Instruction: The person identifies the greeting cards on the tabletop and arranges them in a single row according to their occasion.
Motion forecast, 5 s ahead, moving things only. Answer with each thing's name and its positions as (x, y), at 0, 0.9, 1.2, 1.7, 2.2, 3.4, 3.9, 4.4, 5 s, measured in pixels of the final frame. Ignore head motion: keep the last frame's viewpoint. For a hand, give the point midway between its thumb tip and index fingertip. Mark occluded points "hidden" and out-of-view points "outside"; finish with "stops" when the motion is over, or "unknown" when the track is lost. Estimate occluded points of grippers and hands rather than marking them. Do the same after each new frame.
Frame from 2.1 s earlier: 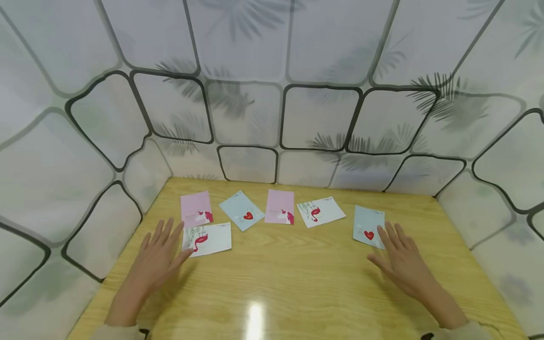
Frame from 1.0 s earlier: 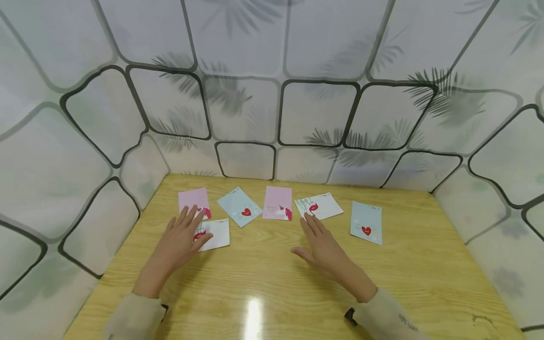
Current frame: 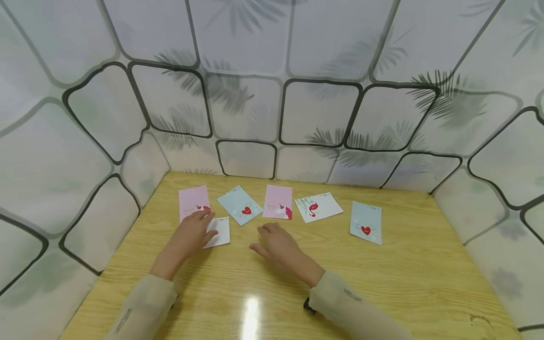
white flamingo greeting card: (209, 234) (209, 234) (210, 235) (209, 235) (208, 236) (212, 241) (239, 241) (273, 251) (300, 259)
left hand: (215, 222) (220, 222) (221, 222) (223, 223) (224, 223) (227, 218) (244, 217) (267, 224) (289, 230)
right hand: (254, 237) (233, 242) (230, 244) (230, 244) (230, 243) (238, 235) (262, 226) (292, 229) (316, 232)

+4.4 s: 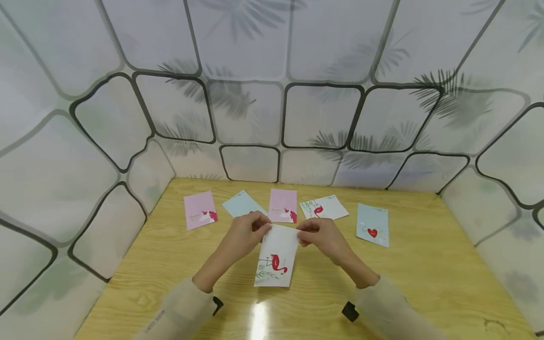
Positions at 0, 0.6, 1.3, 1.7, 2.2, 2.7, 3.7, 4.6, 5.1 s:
white flamingo greeting card: (277, 256) (305, 264) (334, 270) (348, 274) (365, 277) (385, 287) (394, 299) stops
left hand: (271, 228) (294, 233) (317, 238) (329, 242) (346, 245) (364, 254) (371, 265) (367, 269) unknown
right hand: (297, 232) (321, 235) (346, 238) (357, 242) (376, 246) (395, 256) (402, 269) (398, 272) (398, 273)

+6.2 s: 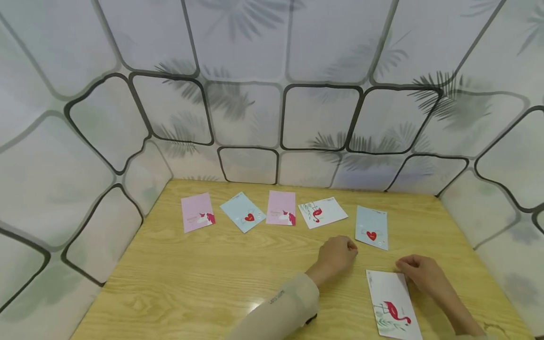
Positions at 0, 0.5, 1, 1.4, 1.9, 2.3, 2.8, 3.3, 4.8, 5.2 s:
white flamingo greeting card: (323, 212) (323, 212) (323, 212) (323, 212) (323, 212) (323, 212) (323, 212) (323, 213) (329, 234) (328, 242)
left hand: (355, 250) (334, 216) (325, 193) (318, 193) (315, 202) (318, 206) (318, 208) (319, 208) (327, 204) (327, 209)
right hand: (396, 262) (391, 241) (375, 217) (361, 208) (349, 208) (343, 209) (340, 215) (340, 207) (348, 215) (349, 222)

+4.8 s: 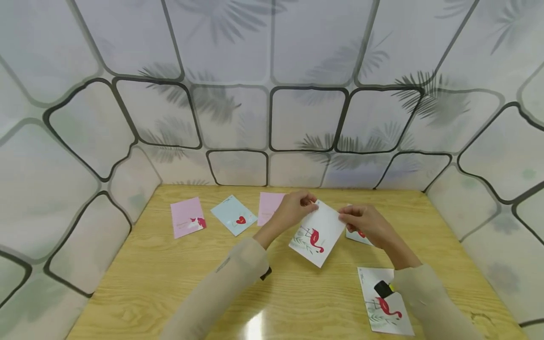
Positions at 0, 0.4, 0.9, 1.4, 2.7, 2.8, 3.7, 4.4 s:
white flamingo greeting card: (318, 233) (317, 242) (324, 257) (332, 272) (335, 292) stops
left hand: (316, 204) (316, 209) (316, 223) (316, 241) (316, 263) stops
right hand: (337, 214) (338, 221) (342, 232) (344, 242) (343, 264) stops

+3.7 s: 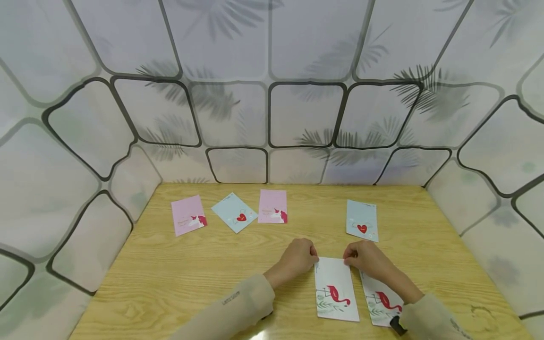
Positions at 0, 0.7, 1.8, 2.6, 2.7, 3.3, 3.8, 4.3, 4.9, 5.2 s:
left hand: (316, 259) (314, 261) (314, 260) (316, 248) (316, 242) (335, 209) (349, 205) (346, 212) (344, 219) (345, 221)
right hand: (344, 261) (342, 263) (342, 262) (345, 254) (347, 251) (364, 225) (374, 210) (376, 205) (370, 207) (369, 209)

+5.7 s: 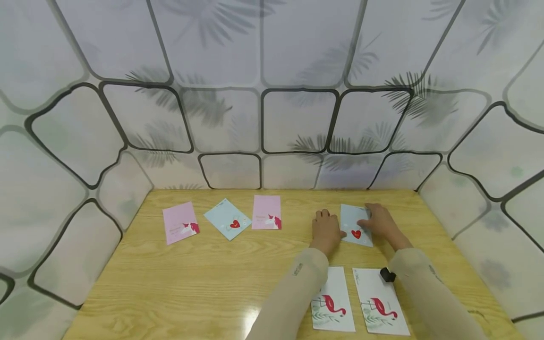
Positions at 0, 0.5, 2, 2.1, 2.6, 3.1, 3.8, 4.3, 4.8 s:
light blue greeting card with red heart: (356, 225) (355, 225) (324, 224) (322, 225) (317, 235) (306, 243) (289, 264) (283, 279) (280, 287)
left hand: (340, 227) (340, 226) (315, 207) (313, 206) (307, 210) (298, 214) (279, 231) (270, 246) (269, 255)
right hand: (362, 212) (366, 205) (343, 202) (341, 204) (334, 211) (324, 219) (308, 234) (300, 246) (297, 256)

